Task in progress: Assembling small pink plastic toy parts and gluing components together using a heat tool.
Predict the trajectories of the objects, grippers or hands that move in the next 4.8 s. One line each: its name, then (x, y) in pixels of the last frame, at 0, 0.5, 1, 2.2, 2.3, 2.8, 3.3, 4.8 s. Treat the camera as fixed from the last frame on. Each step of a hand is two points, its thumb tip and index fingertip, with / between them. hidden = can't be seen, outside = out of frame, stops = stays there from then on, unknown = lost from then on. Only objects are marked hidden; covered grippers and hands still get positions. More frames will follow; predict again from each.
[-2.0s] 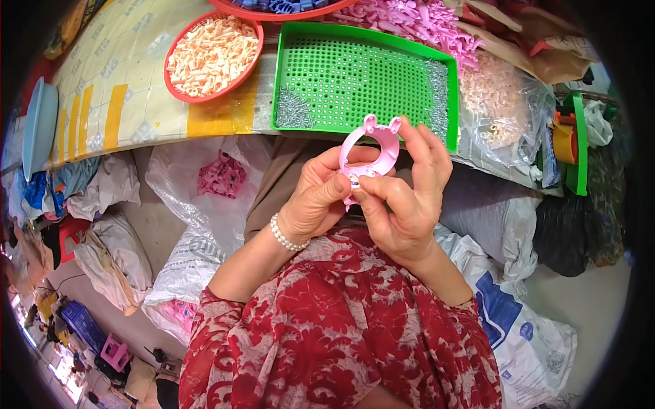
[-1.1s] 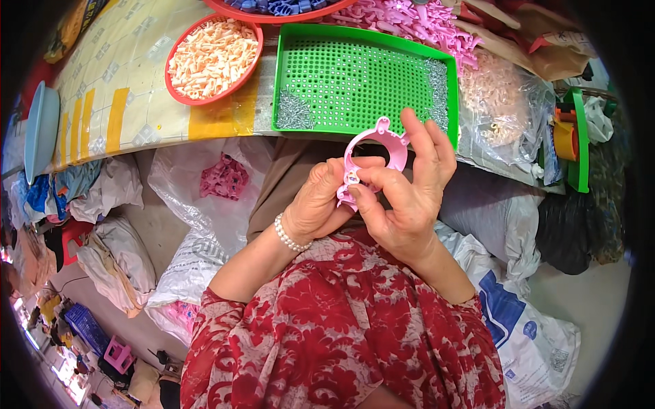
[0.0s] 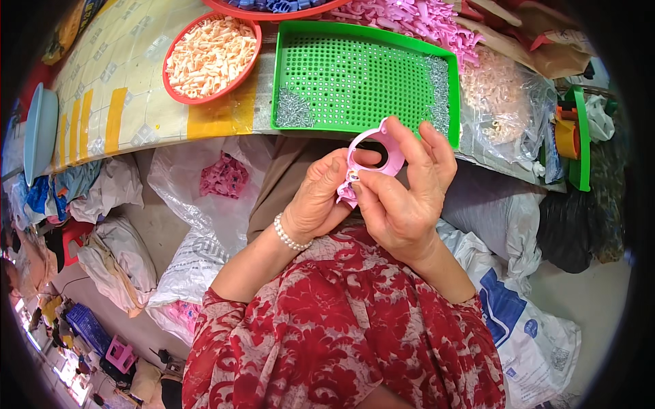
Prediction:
pink animal-shaped toy shell: (372, 162) (378, 160) (377, 161) (368, 160) (369, 160) (369, 170) (375, 169) (364, 181)
left hand: (338, 156)/(373, 155) (343, 165)/(374, 152) (341, 164)/(374, 150) (333, 145)/(375, 154) (334, 146)/(374, 154) (343, 150)/(376, 158) (350, 153)/(381, 157) (352, 153)/(378, 173)
right hand: (366, 180)/(370, 174) (370, 181)/(376, 179) (363, 176)/(374, 174) (389, 168)/(387, 155) (386, 168)/(383, 154) (368, 181)/(372, 170) (370, 182)/(378, 177) (380, 182)/(372, 179)

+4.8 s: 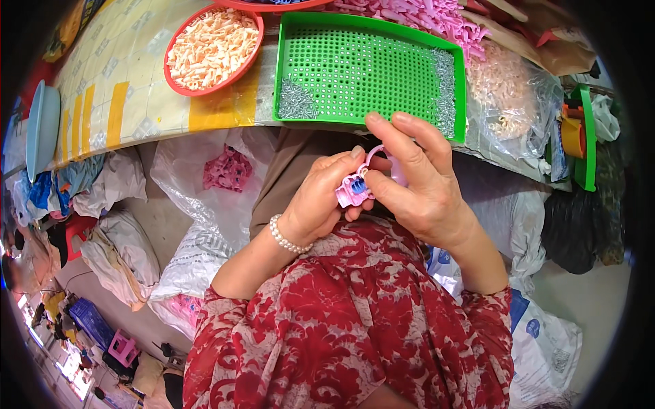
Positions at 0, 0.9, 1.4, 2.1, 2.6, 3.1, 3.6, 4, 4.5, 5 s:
pink animal-shaped toy shell: (368, 174) (386, 172) (389, 152) (377, 140) (389, 158) (362, 167) (347, 137) (307, 164) (300, 185) (341, 185)
small pink toy limb piece: hidden hidden hidden hidden hidden hidden (481, 33) (472, 137) (408, 175) (407, 168)
left hand: (357, 146)/(383, 166) (356, 147)/(397, 162) (387, 164)/(391, 147) (378, 149)/(382, 134) (382, 168)/(380, 118) (341, 177)/(366, 122) (321, 145)/(360, 92) (223, 160)/(351, 96) (243, 148)/(355, 151) (315, 136)/(401, 174)
right hand: (385, 175)/(377, 172) (410, 136)/(408, 125) (409, 123)/(421, 135) (399, 117)/(414, 135) (443, 20)/(436, 7) (444, 21)/(438, 10) (471, 42)/(465, 42) (454, 147)/(451, 115) (393, 205)/(399, 171) (407, 184)/(420, 118)

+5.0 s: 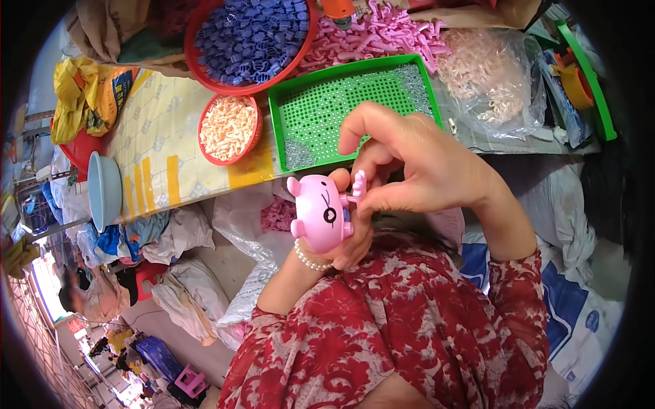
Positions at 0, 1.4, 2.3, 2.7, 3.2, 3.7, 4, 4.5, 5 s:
pink animal-shaped toy shell: (319, 213) (319, 213) (333, 214) (342, 206) (371, 197) (363, 184) (337, 171) (308, 157) (295, 160)
small pink toy limb piece: (356, 189) (369, 192) (368, 197) (369, 189) (368, 170) (363, 161) (328, 149) (328, 140) (321, 145)
left hand: (300, 181)/(359, 194) (320, 181)/(369, 202) (314, 222)/(352, 180) (320, 211)/(356, 168) (363, 207)/(357, 167) (352, 194)/(340, 155) (325, 178)/(323, 148) (303, 160)/(320, 133) (289, 174)/(313, 127)
right hand: (364, 201)/(353, 148) (368, 213)/(355, 189) (369, 211)/(371, 199) (369, 206)/(374, 195) (375, 193)/(377, 178) (372, 187)/(378, 180) (428, 84)/(429, 78) (432, 50)/(438, 46) (405, 169)/(385, 161)

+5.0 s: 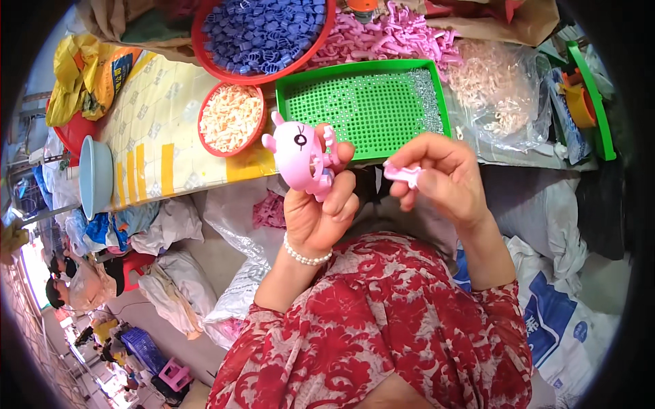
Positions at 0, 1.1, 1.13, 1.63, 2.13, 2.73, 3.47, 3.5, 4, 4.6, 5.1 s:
pink animal-shaped toy shell: (301, 156) (337, 167) (340, 167) (350, 158) (351, 159) (356, 153) (354, 158) (351, 157) (344, 156) (337, 158) (304, 159)
small pink toy limb piece: (330, 143) (355, 152) (356, 152) (348, 146) (340, 149) (343, 150) (344, 155) (342, 154) (335, 154) hidden hidden
small pink toy limb piece: (403, 175) (365, 179) (366, 179) (375, 154) (366, 155) (369, 147) (362, 150) (359, 148) (353, 148) hidden hidden
left hand: (295, 171)/(321, 124) (321, 174)/(344, 143) (321, 173)/(345, 144) (339, 166)/(353, 150) (338, 168)/(343, 147) (334, 163)/(346, 143) (346, 171)/(347, 143) (345, 171)/(346, 143) (341, 171)/(345, 141) (353, 177)/(347, 151) (318, 180)/(316, 157)
right hand: (417, 175)/(394, 165) (368, 193)/(363, 180) (368, 193)/(364, 181) (374, 170)/(373, 158) (371, 177)/(370, 165) (377, 163)/(377, 156) (373, 172)/(378, 163) (372, 173)/(377, 162) (364, 194)/(368, 144) (361, 203)/(361, 151) outside

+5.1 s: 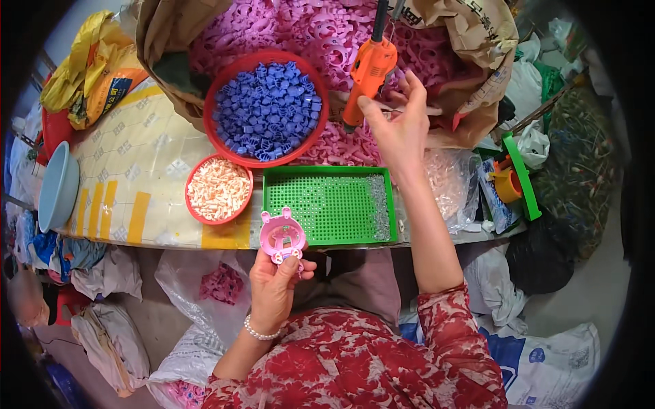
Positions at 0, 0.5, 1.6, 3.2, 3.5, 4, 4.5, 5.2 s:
pink animal-shaped toy shell: (283, 237) (272, 230) hidden (313, 189) stops
orange electric screwdriver: (369, 78) (368, 104) (392, 127) (397, 143) (395, 169) (374, 167) (363, 165) (350, 170)
left hand: (294, 255)/(291, 237) (281, 246)/(277, 228) unknown
right hand: (367, 97)/(407, 75) (354, 129)/(365, 104) (375, 142)/(371, 123) (410, 153)/(375, 133) (446, 209)/(375, 142) (421, 202)/(358, 145) (405, 191)/(347, 146) (360, 191)/(328, 157)

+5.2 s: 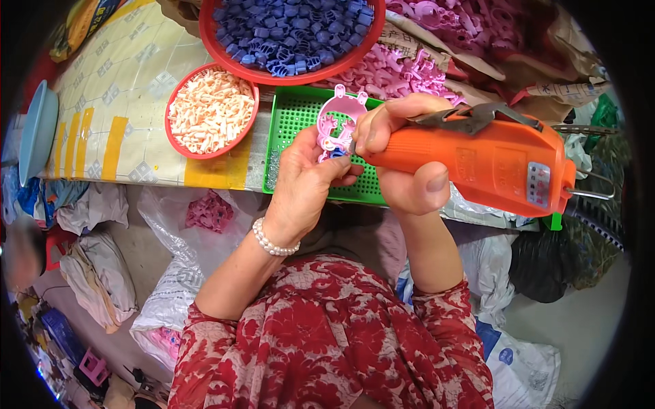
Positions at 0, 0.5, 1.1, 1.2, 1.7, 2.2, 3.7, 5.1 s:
pink animal-shaped toy shell: (341, 125) (336, 119) (329, 116) (334, 116) (340, 120) (349, 126) (338, 122) (306, 131)
orange electric screwdriver: (476, 158) (530, 163) (490, 120) (485, 117) (477, 115) (520, 159) (465, 146) (487, 60)
left hand: (347, 156)/(345, 129) (341, 151)/(335, 127) (333, 151)/(335, 120) (331, 150)/(338, 121) (342, 153)/(347, 130) (349, 156)/(352, 136) (347, 151)/(360, 136) (293, 120)/(349, 124)
right hand: (444, 174)/(385, 93) (542, 205)/(479, 101) (479, 120)/(453, 89) (473, 116)/(447, 88) (463, 114)/(439, 88) (536, 191)/(477, 94) (436, 165)/(370, 79) (448, 60)/(464, 47)

